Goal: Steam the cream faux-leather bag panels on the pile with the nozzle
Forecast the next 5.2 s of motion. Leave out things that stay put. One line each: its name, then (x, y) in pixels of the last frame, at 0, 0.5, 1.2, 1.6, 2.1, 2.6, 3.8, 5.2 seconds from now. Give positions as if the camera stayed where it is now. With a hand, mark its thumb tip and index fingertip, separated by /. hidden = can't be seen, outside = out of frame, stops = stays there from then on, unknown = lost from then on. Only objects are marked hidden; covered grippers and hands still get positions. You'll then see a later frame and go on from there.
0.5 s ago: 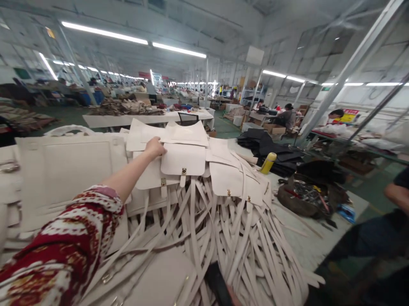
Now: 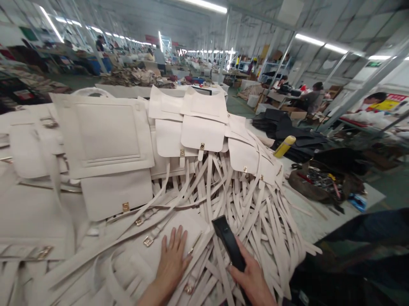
black steam nozzle with hose: (228, 241) (229, 260) (190, 242) (180, 233) (184, 237) (200, 228) (136, 278) outside
cream faux-leather bag panel: (160, 259) (160, 259) (160, 259) (160, 259) (160, 259) (160, 259) (160, 277) (163, 259)
left hand: (186, 254)/(187, 233) (171, 277)/(181, 255) outside/(181, 283) outside/(179, 290) outside/(181, 295) outside/(159, 304) (106, 303)/(110, 302) (123, 275)/(126, 269)
right hand: (231, 267)/(232, 237) (239, 289)/(232, 253) (194, 260)/(190, 235) (182, 246)/(180, 228) (186, 245)/(185, 234) (200, 243)/(203, 226) outside/(140, 265) unknown

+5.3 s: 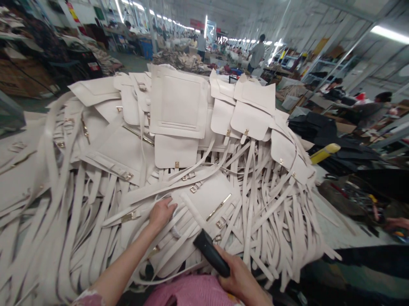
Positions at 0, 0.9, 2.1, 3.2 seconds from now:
black steam nozzle with hose: (212, 252) (235, 216) (243, 240) (219, 203)
cream faux-leather bag panel: (187, 214) (190, 191) (198, 196) (202, 221)
left hand: (175, 205)/(176, 203) (179, 192)/(186, 187) (206, 223)/(215, 220) (211, 250)/(216, 245)
right hand: (228, 282)/(214, 248) (242, 244)/(240, 211) (249, 265)/(245, 234) (224, 221)/(218, 200)

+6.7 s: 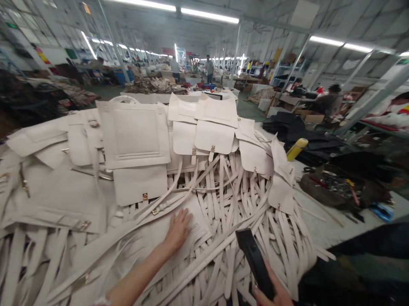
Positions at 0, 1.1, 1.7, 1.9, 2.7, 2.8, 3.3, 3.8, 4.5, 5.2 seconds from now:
black steam nozzle with hose: (255, 261) (204, 231) (209, 222) (207, 240) (174, 232) (178, 263) outside outside (241, 262) (277, 268)
cream faux-leather bag panel: (163, 242) (152, 256) (149, 279) (149, 279) (149, 279) (149, 279) (149, 279) (149, 279) (165, 274) (161, 290)
left hand: (189, 228)/(195, 215) (188, 262)/(195, 259) (200, 297)/(204, 291) (211, 305)/(213, 301) (164, 265)/(172, 242) (169, 252)/(176, 233) (171, 253)/(178, 234) (152, 266)/(165, 250) outside/(169, 302) (155, 238)/(153, 241)
right hand: (253, 282)/(255, 255) (208, 249)/(206, 227) (210, 235)/(213, 218) (212, 259)/(208, 236) (176, 252)/(176, 227) (188, 286)/(179, 253) outside outside (243, 287)/(249, 256) (279, 297)/(284, 267)

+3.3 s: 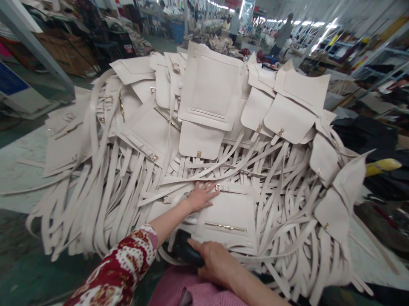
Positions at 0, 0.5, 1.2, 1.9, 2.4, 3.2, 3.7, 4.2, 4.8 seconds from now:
black steam nozzle with hose: (189, 252) (204, 244) (286, 243) (325, 265) (285, 242) (231, 176) (252, 234) (287, 214) (284, 213)
cream faux-leather bag panel: (201, 217) (201, 217) (207, 217) (241, 229) (231, 202) (227, 201) (227, 201) (227, 201) (232, 200)
left hand: (212, 205)/(221, 193) (201, 207)/(212, 201) (193, 242)/(208, 237) (242, 188)/(235, 190) (218, 215)/(230, 208) (220, 219)/(231, 210) (226, 214)/(233, 204) (221, 215)/(231, 208) (237, 185)/(244, 175)
right hand: (207, 271)/(192, 241) (217, 268)/(202, 237) (290, 262)/(292, 241) (327, 288)/(329, 268) (290, 264)/(289, 239) (234, 188)/(230, 173) (260, 264)/(252, 232) (290, 226)/(286, 213) (288, 229)/(283, 212)

